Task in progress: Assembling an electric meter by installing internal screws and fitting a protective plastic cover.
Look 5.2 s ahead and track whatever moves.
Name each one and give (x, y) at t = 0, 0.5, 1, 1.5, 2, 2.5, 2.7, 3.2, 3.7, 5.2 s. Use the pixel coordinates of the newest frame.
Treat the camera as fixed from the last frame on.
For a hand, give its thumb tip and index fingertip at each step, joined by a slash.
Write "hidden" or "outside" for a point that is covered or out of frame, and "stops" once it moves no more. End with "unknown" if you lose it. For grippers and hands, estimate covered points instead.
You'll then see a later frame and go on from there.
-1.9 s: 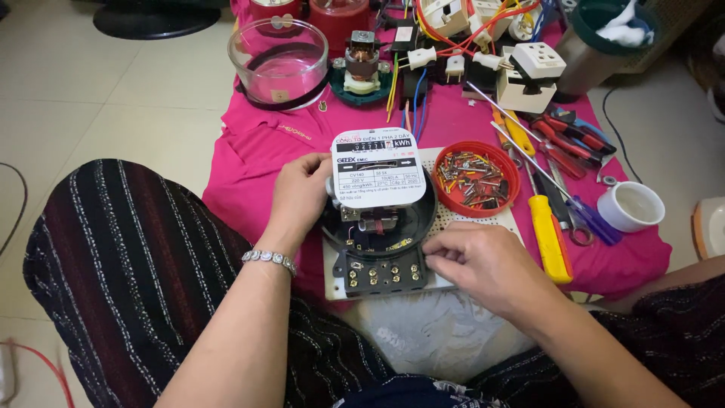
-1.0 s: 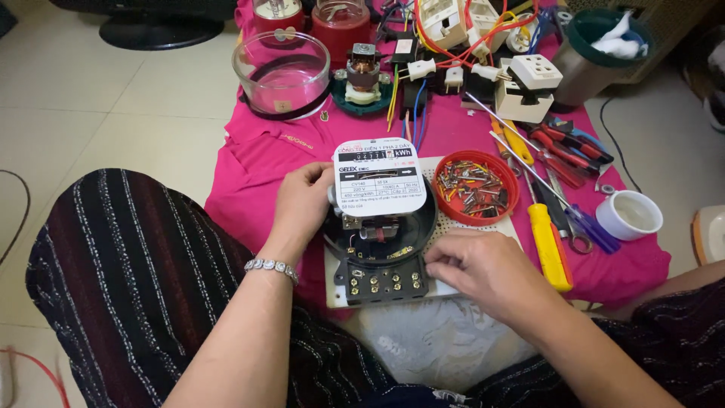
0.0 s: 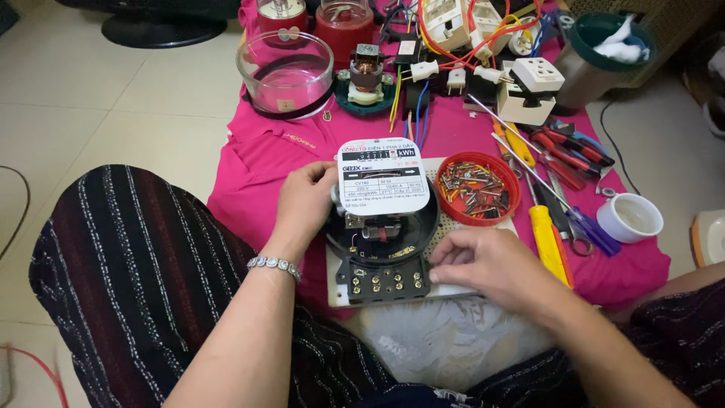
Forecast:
small metal screw: hidden hidden hidden (492, 185) (481, 175) (483, 172) (479, 170) (480, 164) (484, 163) (411, 157)
left hand: (339, 174)/(344, 171) (336, 171)/(338, 172) (336, 173)/(336, 172) (337, 172)/(336, 173) (336, 171)/(336, 172) (336, 173)/(336, 173) (337, 173)/(336, 172) (335, 173)/(335, 173) (335, 172)/(336, 173) (402, 170)/(402, 155)
right hand: (434, 283)/(435, 273) (514, 176)/(518, 183) (491, 195)/(491, 195) (499, 183)/(493, 184) (491, 179)/(484, 168) (490, 178)/(484, 154) (490, 179)/(483, 163) (486, 170)/(476, 145) (491, 165)/(477, 140) (424, 174)/(428, 132)

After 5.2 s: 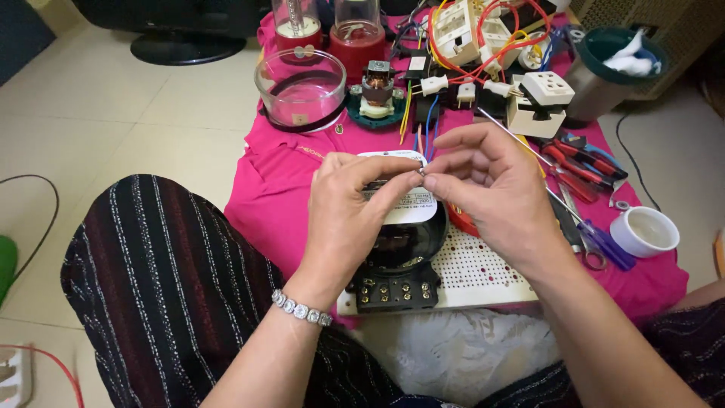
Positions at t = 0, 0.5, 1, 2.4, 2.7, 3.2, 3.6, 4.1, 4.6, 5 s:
small metal screw: (423, 169) (368, 184) (331, 194) (337, 261) (349, 279) hidden hidden hidden hidden hidden
left hand: (414, 181)/(414, 167) (362, 158)/(364, 154) (323, 204)/(325, 203) (333, 269)/(333, 262) (347, 289)/(351, 282) (346, 289)/(343, 288) (344, 297)/(347, 277) (343, 302)/(350, 286) (345, 295)/(348, 288) (346, 294)/(352, 282)
right hand: (436, 186)/(440, 145) (453, 165)/(453, 156) (441, 209)/(441, 192) (440, 215)/(444, 194) (441, 215)/(444, 195) (440, 214)/(441, 202) stops

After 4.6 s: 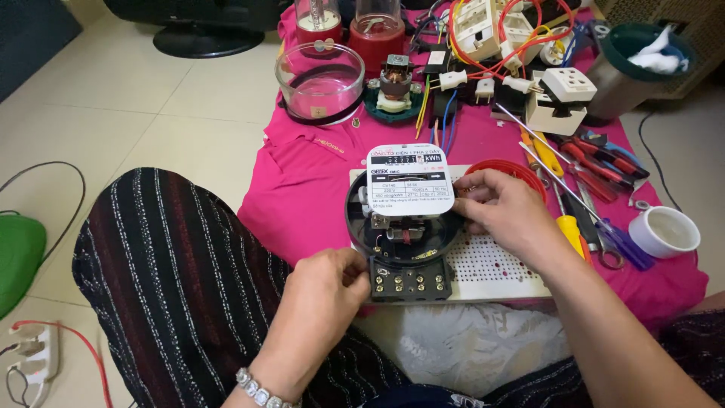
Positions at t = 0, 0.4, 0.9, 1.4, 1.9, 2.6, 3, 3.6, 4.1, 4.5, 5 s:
red-handled screwdriver: (568, 161) (568, 161) (568, 161) (568, 161) (568, 161) (568, 161) (572, 164) (566, 125) (660, 72) (607, 92) (524, 150)
right hand: (456, 205)/(456, 192) (457, 206)/(456, 193) (455, 204)/(454, 190) (456, 204)/(455, 187) (457, 205)/(455, 190) (581, 169)/(582, 166) (576, 171)/(584, 170) (579, 127)/(567, 100) (653, 70)/(677, 48) (604, 91)/(594, 81) (510, 171)/(498, 171)

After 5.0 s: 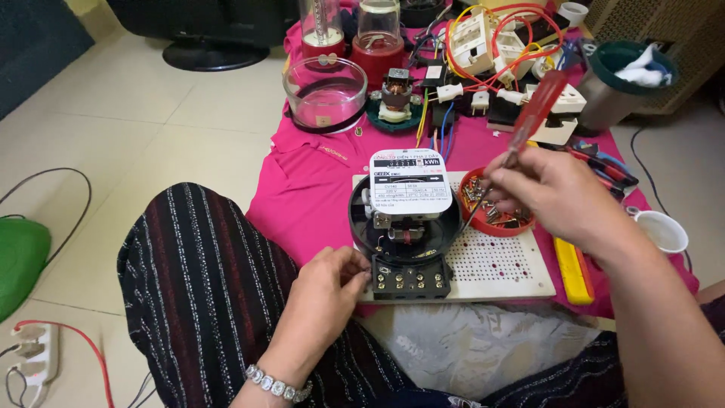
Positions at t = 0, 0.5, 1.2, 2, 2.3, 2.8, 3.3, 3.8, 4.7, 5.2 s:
red-handled screwdriver: (510, 156) (416, 176) (392, 196) (390, 203) (392, 199) (390, 206) (392, 205) (391, 207) (386, 210) (384, 207)
right hand: (499, 176)/(489, 177) (403, 200)/(392, 199) (387, 215)/(383, 213) (388, 219)/(380, 215) (384, 219)/(392, 219) (383, 233)/(373, 229) (385, 237)/(375, 231) (378, 235)/(384, 231) (391, 215)/(359, 176) (391, 214)/(368, 175)

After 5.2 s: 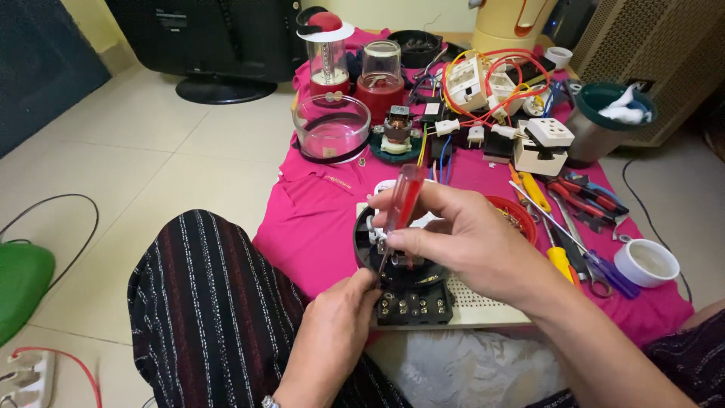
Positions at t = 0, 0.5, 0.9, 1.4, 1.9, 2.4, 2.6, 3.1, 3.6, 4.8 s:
red-handled screwdriver: (392, 237) (389, 240) (386, 241) (383, 237) (388, 240) (389, 241) (381, 240) (382, 245) (383, 240) (382, 251)
right hand: (396, 242)/(375, 205) (386, 253)/(373, 227) (390, 250)/(370, 221) (389, 246)/(381, 218) (379, 246)/(393, 232) (380, 251)/(377, 215) (395, 246)/(373, 223) (375, 253)/(363, 228) (389, 248)/(374, 228) (384, 264)/(360, 218)

